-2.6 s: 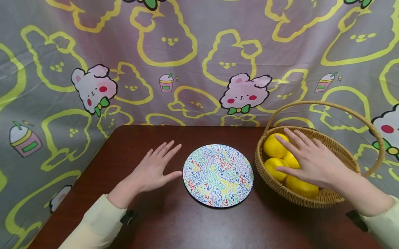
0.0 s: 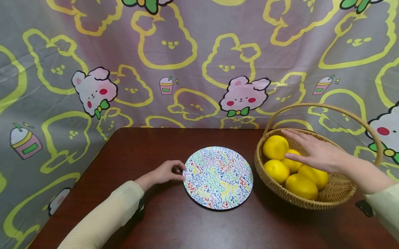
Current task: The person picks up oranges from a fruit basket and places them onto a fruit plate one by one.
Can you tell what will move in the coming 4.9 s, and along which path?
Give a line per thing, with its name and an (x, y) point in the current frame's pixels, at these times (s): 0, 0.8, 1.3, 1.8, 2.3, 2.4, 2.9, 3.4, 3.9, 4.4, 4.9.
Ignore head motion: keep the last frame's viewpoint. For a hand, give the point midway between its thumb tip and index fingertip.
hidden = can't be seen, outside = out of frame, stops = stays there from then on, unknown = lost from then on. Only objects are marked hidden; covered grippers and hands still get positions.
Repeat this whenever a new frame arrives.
yellow orange: (276, 148) (276, 148) (276, 148) (276, 148) (276, 148) (276, 148) (273, 147) (276, 145) (277, 143) (278, 143) (256, 144)
right hand: (284, 142) (281, 140) (280, 144) (276, 141) (273, 144) (272, 144) (270, 146) (274, 144) (277, 142) (275, 141) (253, 144)

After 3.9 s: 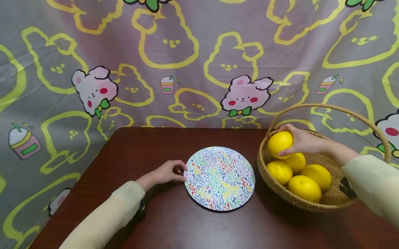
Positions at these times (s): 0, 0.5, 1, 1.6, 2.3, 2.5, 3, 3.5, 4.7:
yellow orange: (281, 145) (281, 144) (260, 145) (232, 144) (206, 145) (200, 148) (197, 154) (199, 156) (201, 154)
right hand: (279, 142) (278, 142) (255, 145) (229, 145) (204, 149) (198, 150) (195, 155) (196, 157) (201, 153)

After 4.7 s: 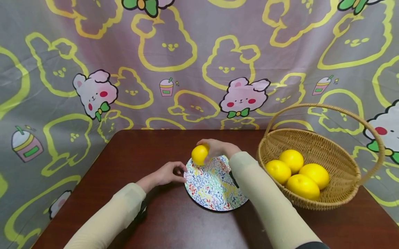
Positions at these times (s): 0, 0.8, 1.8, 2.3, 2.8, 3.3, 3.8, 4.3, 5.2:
right hand: (200, 154) (202, 147) (220, 137) (240, 135) (263, 138) (279, 144) (285, 155) (281, 165) (273, 171)

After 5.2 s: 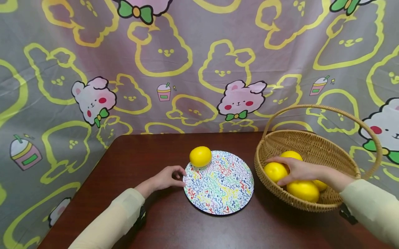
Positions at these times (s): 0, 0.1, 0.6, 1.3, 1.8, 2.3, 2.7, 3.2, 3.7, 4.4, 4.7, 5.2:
yellow orange: (276, 174) (276, 174) (275, 174) (276, 168) (280, 161) (283, 160) (285, 158) (281, 153) (271, 151) (254, 151) (246, 151) (236, 150)
right hand: (272, 173) (271, 173) (271, 175) (271, 168) (274, 160) (277, 159) (279, 156) (274, 152) (265, 151) (249, 152) (242, 152) (232, 152)

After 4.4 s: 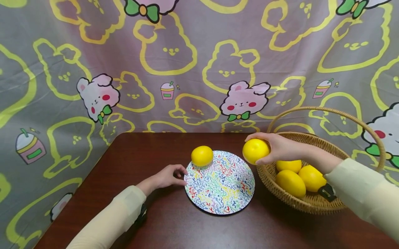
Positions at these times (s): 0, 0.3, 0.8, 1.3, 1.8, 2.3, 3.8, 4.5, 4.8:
yellow orange: (256, 151) (249, 151) (238, 151) (230, 151) (228, 153) (227, 155) (226, 159) stops
right hand: (252, 153) (244, 152) (234, 153) (226, 153) (224, 155) stops

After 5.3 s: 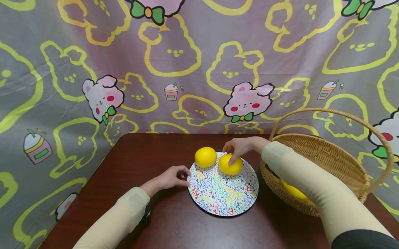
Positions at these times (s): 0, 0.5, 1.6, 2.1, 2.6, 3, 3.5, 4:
right hand: (226, 158) (227, 154) (248, 148) (276, 154) (283, 154) (284, 155) (285, 158) (285, 162)

